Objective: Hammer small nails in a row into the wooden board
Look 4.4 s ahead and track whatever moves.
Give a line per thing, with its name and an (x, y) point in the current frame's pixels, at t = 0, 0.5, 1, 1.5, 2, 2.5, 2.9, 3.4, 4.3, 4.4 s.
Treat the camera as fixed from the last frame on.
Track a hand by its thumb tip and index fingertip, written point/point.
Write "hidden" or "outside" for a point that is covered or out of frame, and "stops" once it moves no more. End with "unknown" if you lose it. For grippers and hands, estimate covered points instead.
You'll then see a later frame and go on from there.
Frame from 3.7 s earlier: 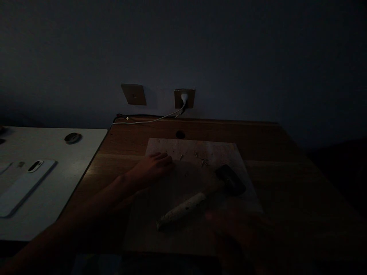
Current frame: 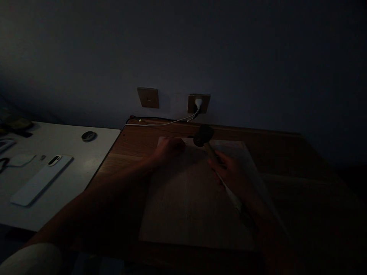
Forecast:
rubber mallet with pale handle: (218, 163) (209, 165) (208, 166) (225, 164) (223, 165) (222, 166) (221, 166) (220, 166) (214, 168) (220, 167)
left hand: (179, 149)/(183, 148) (181, 149)/(185, 139) (181, 150)/(185, 138) (192, 153)/(194, 152) (185, 145)/(190, 145) (187, 148)/(192, 149) (186, 147)/(191, 147) (188, 148)/(193, 149) (186, 149)/(192, 138) (187, 150)/(194, 140)
right hand: (206, 159)/(208, 162) (196, 161)/(196, 161) (196, 164)/(195, 159) (213, 161)/(214, 164) (212, 162)/(214, 166) (211, 163)/(212, 166) (210, 163)/(211, 164) (208, 164)/(210, 165) (203, 164)/(201, 160) (208, 163)/(208, 162)

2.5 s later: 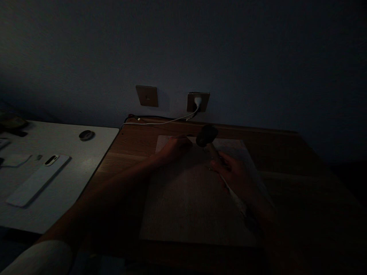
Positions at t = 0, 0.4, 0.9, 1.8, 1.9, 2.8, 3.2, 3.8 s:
rubber mallet with pale handle: (221, 164) (220, 164) (220, 165) (213, 166) (219, 165) (235, 165) (230, 167) (219, 166)
left hand: (186, 147)/(191, 147) (186, 146)/(190, 146) (187, 147)/(192, 147) (185, 148)/(191, 137) (187, 148)/(193, 138) (188, 148)/(192, 149) (193, 147)/(196, 150) (194, 148)/(199, 136)
right hand: (210, 161)/(212, 164) (209, 161)/(210, 163) (208, 162)/(209, 163) (202, 163)/(201, 158) (208, 162)/(207, 160) (224, 162)/(224, 165) (219, 164)/(219, 166) (208, 163)/(205, 160)

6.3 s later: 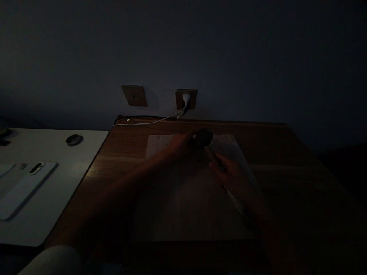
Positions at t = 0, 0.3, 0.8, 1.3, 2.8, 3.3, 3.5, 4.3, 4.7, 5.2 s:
rubber mallet with pale handle: (219, 167) (239, 163) (240, 165) (232, 165) (250, 169) (242, 166) (237, 167) (252, 167) (264, 170) (250, 166)
left hand: (194, 147)/(198, 135) (204, 146)/(207, 144) (200, 143)/(206, 142) (200, 145)/(207, 141) (209, 144)/(213, 143) (208, 144)/(215, 138) (209, 145)/(215, 134) (213, 164)/(215, 165) (220, 145)/(224, 145) (220, 147)/(224, 135)
right hand: (208, 163)/(206, 159) (226, 159)/(230, 165) (228, 161)/(230, 165) (221, 161)/(223, 166) (239, 163)/(240, 169) (230, 160)/(230, 164) (226, 161)/(226, 163) (241, 162)/(242, 166) (253, 165)/(255, 171) (238, 159)/(238, 163)

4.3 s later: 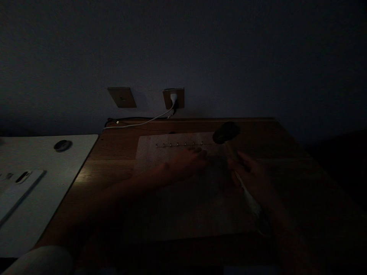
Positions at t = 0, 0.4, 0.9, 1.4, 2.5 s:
rubber mallet with pale handle: (237, 163) (249, 165) (236, 162) (233, 162) (207, 188)
small metal nail: hidden (215, 139) (211, 138) (211, 138) (209, 144)
left hand: (202, 162)/(205, 162) (209, 143)/(213, 142) (210, 145)/(214, 132) (210, 145)/(214, 131) (123, 200)/(132, 188)
right hand: (226, 159)/(228, 163) (238, 161)/(241, 167) (225, 156)/(226, 160) (222, 156)/(221, 158) (206, 179)/(203, 174)

